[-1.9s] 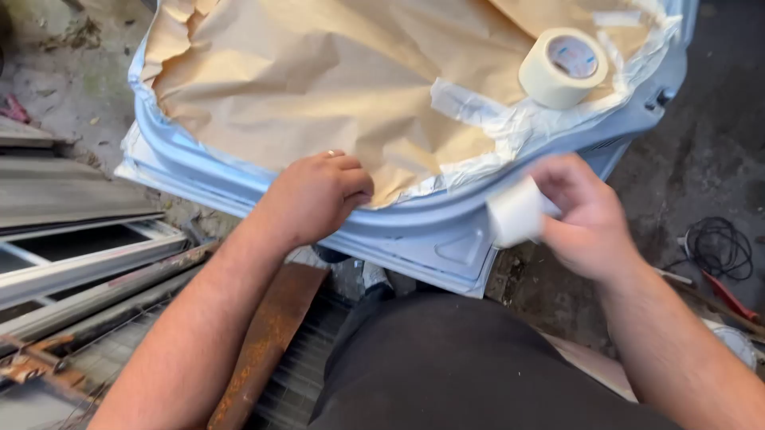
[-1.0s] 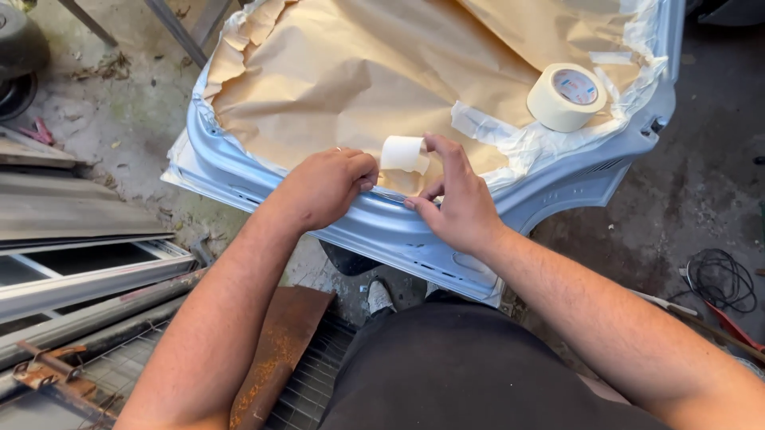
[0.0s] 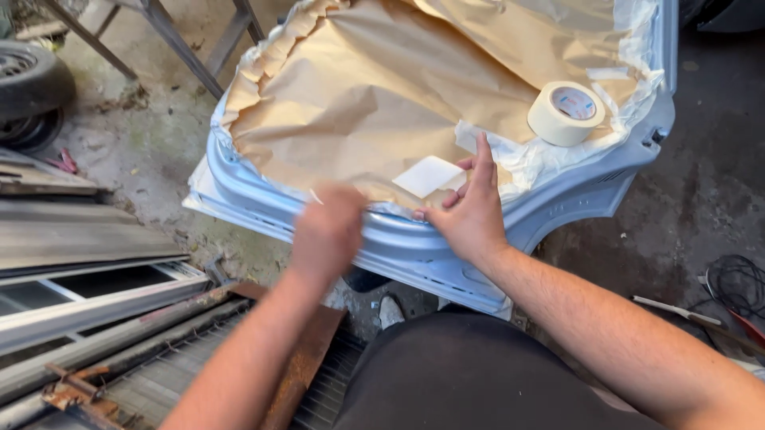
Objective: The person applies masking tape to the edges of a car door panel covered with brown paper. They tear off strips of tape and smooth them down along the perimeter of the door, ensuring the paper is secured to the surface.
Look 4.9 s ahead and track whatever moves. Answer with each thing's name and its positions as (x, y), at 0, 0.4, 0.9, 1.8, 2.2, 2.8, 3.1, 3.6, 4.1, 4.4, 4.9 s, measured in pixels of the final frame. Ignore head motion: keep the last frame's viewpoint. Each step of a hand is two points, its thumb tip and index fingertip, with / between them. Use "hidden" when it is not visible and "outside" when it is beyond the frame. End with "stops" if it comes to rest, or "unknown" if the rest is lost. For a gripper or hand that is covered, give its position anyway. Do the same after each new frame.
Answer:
strip of masking tape: (428, 177) (429, 188) (499, 151) (446, 253) (436, 216) (420, 182) (344, 207) (421, 250) (435, 218) (448, 205) (430, 206)
left hand: (359, 207)/(362, 195) (419, 264)/(415, 214) (414, 263)/(412, 208) (436, 271)/(416, 233) (404, 217)/(404, 218) (379, 206)/(374, 198) (306, 238)/(289, 233) (384, 270)/(367, 267) (413, 221)/(400, 224) (419, 219)/(405, 213) (402, 224)/(390, 213)
right hand: (420, 213)/(485, 139) (447, 190)/(481, 147) (518, 147)/(520, 110) (455, 267)/(451, 233) (468, 213)/(466, 192) (453, 185)/(464, 137) (464, 271)/(456, 211) (439, 252)/(441, 258) (486, 184)/(462, 196) (476, 206)/(474, 200) (466, 208)/(470, 192)

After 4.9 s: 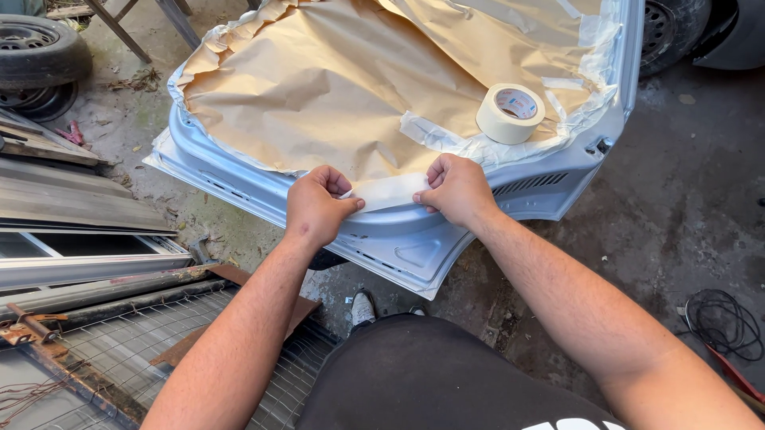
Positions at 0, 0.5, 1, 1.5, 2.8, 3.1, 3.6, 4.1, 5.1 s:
strip of masking tape: (387, 192) (390, 194) (391, 193) (389, 196) (398, 191) (398, 193) (403, 198) (406, 191) (412, 203)
left hand: (357, 206)/(347, 194) (355, 210)/(345, 197) (352, 210)/(344, 197) (353, 209)/(344, 196) (359, 210)/(351, 192) (362, 211)/(352, 195) (366, 216)/(355, 197) (363, 215)/(355, 196) (356, 225)/(355, 203)
right hand: (423, 200)/(429, 185) (419, 200)/(435, 178) (431, 201)/(427, 163) (425, 192)/(412, 171) (420, 220)/(397, 210) (405, 223)/(381, 213) (404, 238)/(378, 218) (396, 235)/(369, 217) (369, 251)/(358, 212)

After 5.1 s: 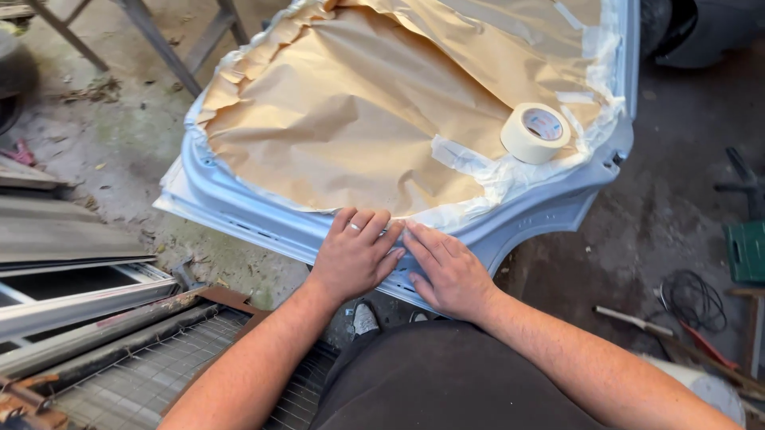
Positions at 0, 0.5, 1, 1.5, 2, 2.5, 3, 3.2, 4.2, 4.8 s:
roll of masking tape: (534, 133) (534, 133) (534, 133) (534, 133) (534, 133) (534, 133) (534, 133) (597, 123) (456, 337) (410, 334)
left hand: (401, 247)/(398, 224) (414, 268)/(409, 222) (425, 286)/(424, 235) (475, 289)/(462, 235) (452, 273)/(451, 229) (447, 256)/(410, 236) (441, 249)/(419, 210) (397, 240)/(370, 197) (402, 356)/(389, 279) (377, 340)/(373, 334)
right hand: (412, 273)/(403, 234) (406, 277)/(408, 223) (415, 288)/(436, 212) (469, 279)/(471, 230) (520, 264)/(515, 229) (594, 140)/(590, 139) (621, 166)/(618, 136) (615, 156)/(608, 121) (462, 382)/(463, 356) (406, 383)/(413, 344)

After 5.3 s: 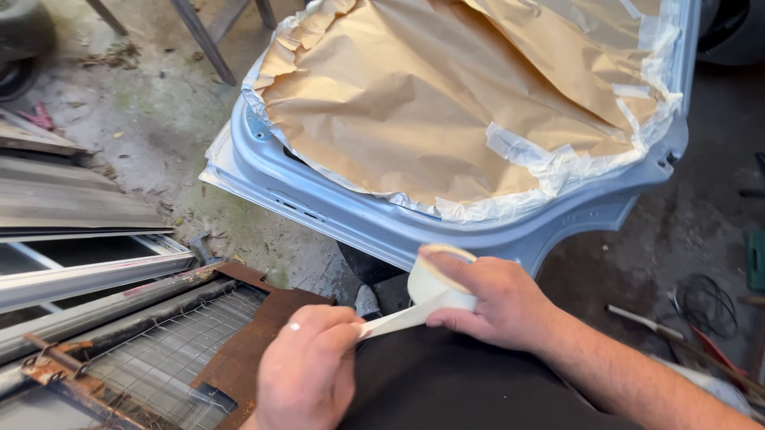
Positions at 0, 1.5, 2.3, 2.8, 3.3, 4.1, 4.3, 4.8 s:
roll of masking tape: (441, 281) (578, 81) stops
strip of masking tape: (396, 320) (459, 284) (494, 231) (497, 228) (460, 217) (423, 185) (423, 197) (410, 200)
left hand: (358, 334)/(362, 329) (439, 251)/(419, 241) (380, 155)/(376, 152) (401, 203)/(419, 176) (378, 187)/(377, 182) (398, 146)/(404, 149) (392, 175)/(393, 168) (374, 177)/(372, 172)
right hand: (435, 324)/(428, 254) (479, 258)/(465, 234) (514, 210)/(511, 203) (514, 210)/(516, 208) (468, 191)/(468, 181) (451, 201)/(458, 163) (464, 202)/(464, 192) (449, 216)/(458, 196)

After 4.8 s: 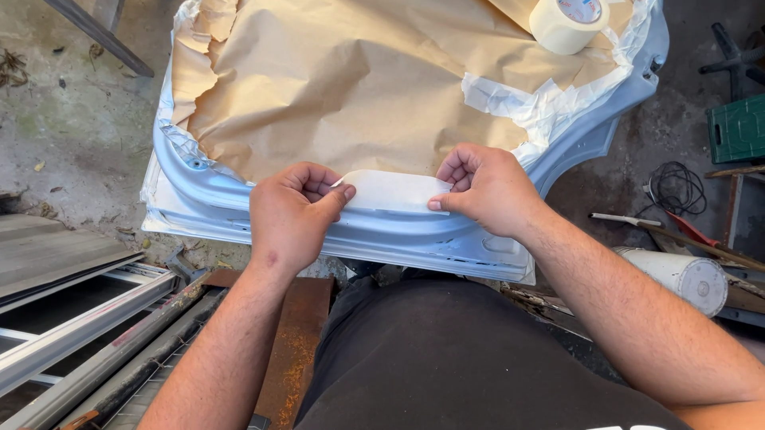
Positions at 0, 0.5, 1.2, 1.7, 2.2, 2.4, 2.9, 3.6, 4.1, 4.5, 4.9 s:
roll of masking tape: (568, 19) (568, 19) (568, 19) (568, 19) (568, 19) (568, 19) (568, 19) (568, 19) (568, 19) (568, 19) outside
strip of masking tape: (393, 191) (401, 192) (415, 182) (408, 176) (397, 174) stops
left hand: (341, 195)/(337, 189) (343, 201)/(337, 195) (352, 210)/(343, 198) (354, 210)/(347, 197) (350, 203)/(331, 181) (307, 182)/(295, 182) (395, 249)/(371, 193) (392, 226)/(369, 168) (422, 224)/(390, 167) (488, 192)/(485, 175) (496, 186)/(492, 170)
right hand: (438, 209)/(445, 181) (430, 206)/(458, 182) (396, 239)/(389, 218) (390, 251)/(376, 212) (390, 243)/(369, 204) (392, 244)/(370, 205) (386, 272)/(376, 203) (422, 249)/(412, 181) (502, 229)/(488, 175) (629, 33)/(633, 26) (640, 18)/outside

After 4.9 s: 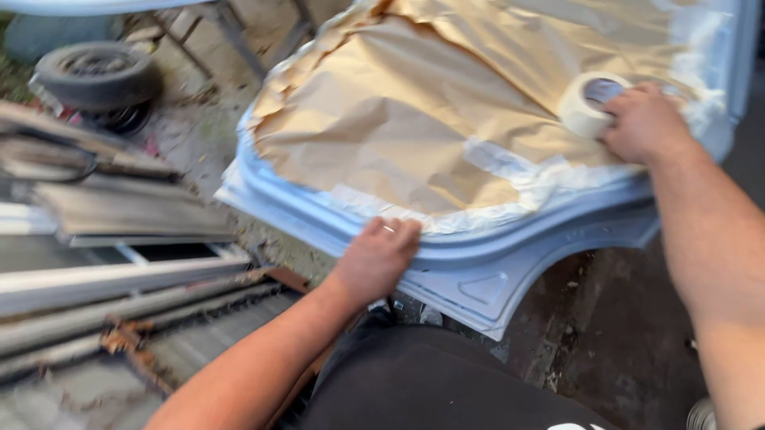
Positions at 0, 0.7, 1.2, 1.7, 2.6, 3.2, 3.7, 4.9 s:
roll of masking tape: (594, 104) (358, 299) (237, 278) (344, 238) (331, 184) stops
strip of masking tape: hidden hidden (181, 318) (130, 268) (213, 297) (376, 244) (277, 192) (269, 188)
left hand: (409, 251)/(410, 235) (334, 306)/(330, 289) (138, 321)/(123, 325) (101, 270)/(85, 270) (171, 316)/(178, 270) (231, 190)/(240, 184) (239, 166)/(250, 168) (223, 173)/(218, 171)
right hand: (607, 136)/(608, 115) (382, 335)/(384, 307) (243, 313)/(239, 263) (358, 262)/(355, 263) (249, 315)/(256, 293) (402, 248)/(406, 242) (296, 205)/(309, 202) (303, 214)/(316, 196)

